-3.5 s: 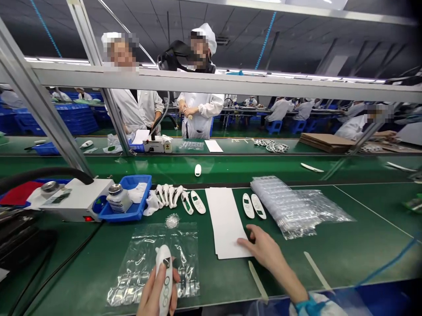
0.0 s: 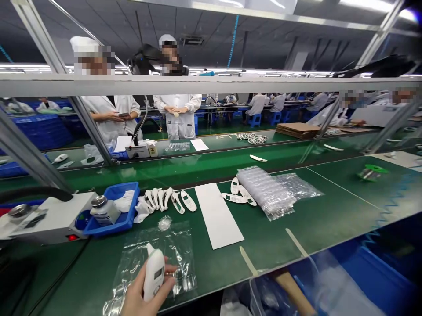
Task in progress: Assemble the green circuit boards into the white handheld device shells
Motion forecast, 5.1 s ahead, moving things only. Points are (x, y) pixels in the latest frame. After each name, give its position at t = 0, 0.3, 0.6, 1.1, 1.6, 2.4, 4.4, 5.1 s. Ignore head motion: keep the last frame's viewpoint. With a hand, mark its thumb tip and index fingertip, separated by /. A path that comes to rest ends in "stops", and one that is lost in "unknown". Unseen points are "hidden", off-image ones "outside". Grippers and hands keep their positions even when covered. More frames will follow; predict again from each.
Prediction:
assembled white thermometer: (154, 273) (181, 254) (203, 233) (199, 236) (164, 275) (152, 281) (156, 158) (156, 158)
white front cover shell: (258, 158) (258, 158) (258, 158) (258, 158) (258, 158) (258, 158) (213, 167) (224, 184)
left hand: (174, 273)/(169, 261) (184, 242)/(194, 242) (206, 224)/(213, 229) (197, 224)/(210, 231) (176, 251)/(193, 264) (171, 253)/(188, 267) (166, 218)/(170, 219) (179, 213)/(189, 215)
right hand: (263, 267)/(266, 278) (239, 241)/(238, 250) (225, 234)/(225, 239) (229, 231)/(232, 239) (189, 249)/(191, 260) (182, 249)/(184, 260) (216, 168)/(218, 166) (226, 188)/(225, 188)

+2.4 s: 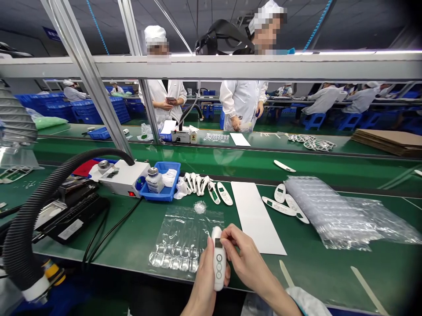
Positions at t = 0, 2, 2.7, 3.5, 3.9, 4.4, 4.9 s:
assembled white thermometer: (219, 258) (211, 143) stops
white device body with green circuit board: (214, 192) (214, 192) (215, 190) (230, 225) (209, 251) (184, 244) (167, 261)
white front cover shell: (284, 166) (255, 165) (269, 186) stops
left hand: (212, 236)/(226, 255) (207, 202)/(210, 204) (217, 201)/(226, 206) (231, 246)/(233, 228) (218, 256)/(217, 251) (191, 240)/(191, 247) (171, 249)/(176, 248)
right hand: (224, 236)/(225, 247) (258, 166)/(261, 166) (270, 191)/(267, 191) (235, 204)/(225, 202) (219, 239)/(212, 233) (203, 208)/(201, 214) (221, 183)/(222, 181)

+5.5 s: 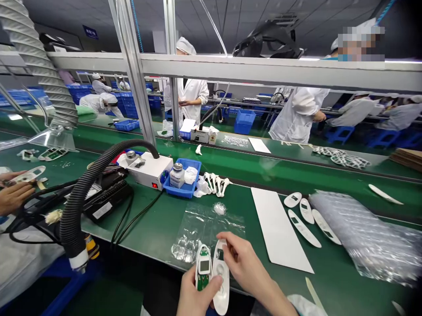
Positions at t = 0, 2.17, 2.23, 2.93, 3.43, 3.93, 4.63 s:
white device body with green circuit board: (204, 269) (192, 292) (186, 294) outside outside outside outside
white front cover shell: (221, 276) (212, 289) (207, 290) (77, 299) (73, 305) (126, 311) (144, 314)
left hand: (221, 273)/(216, 275) (213, 289)/(206, 293) (210, 290)/(203, 296) (42, 310)/(74, 302) (36, 312)/(69, 308) (82, 312)/(113, 299) (101, 311)/(123, 295)
right hand: (224, 244)/(217, 238) (212, 270)/(221, 274) (206, 274)/(213, 272) (81, 275)/(78, 303) (77, 280)/(71, 308) (128, 288)/(114, 311) (149, 294)/(134, 307)

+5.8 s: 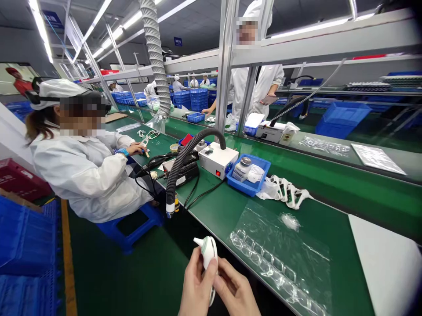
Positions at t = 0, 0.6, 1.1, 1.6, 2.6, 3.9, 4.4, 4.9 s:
white device body with green circuit board: (207, 260) (281, 308) outside outside outside outside outside outside
white front cover shell: (214, 264) outside outside outside outside outside outside outside
white front cover shell: outside outside outside outside outside outside outside (319, 168)
right hand: (212, 276)/(206, 255) outside/(272, 292) outside/(409, 310) (420, 313)/outside (385, 280)/(385, 294) (358, 250)/(334, 244) (345, 173)/(347, 174) (318, 174)/(321, 176)

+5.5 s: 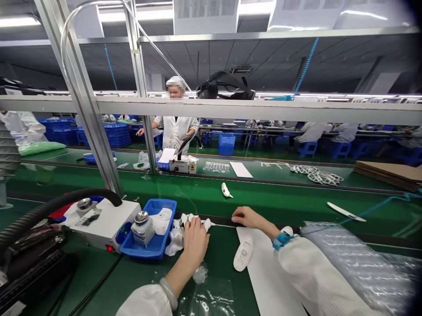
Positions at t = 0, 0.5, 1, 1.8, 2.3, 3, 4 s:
white front cover shell: (243, 253) (243, 253) (243, 253) (243, 253) (242, 254) hidden outside
white device body with green circuit board: (206, 226) (211, 230) (206, 282) outside outside hidden outside
left hand: (208, 233)/(206, 230) (210, 239)/(210, 229) (222, 283)/(218, 279) outside outside unknown
right hand: (233, 220)/(234, 221) (217, 216)/(213, 221) (215, 254)/(209, 255) (196, 264)/(197, 271) (250, 238)/(249, 233) outside outside

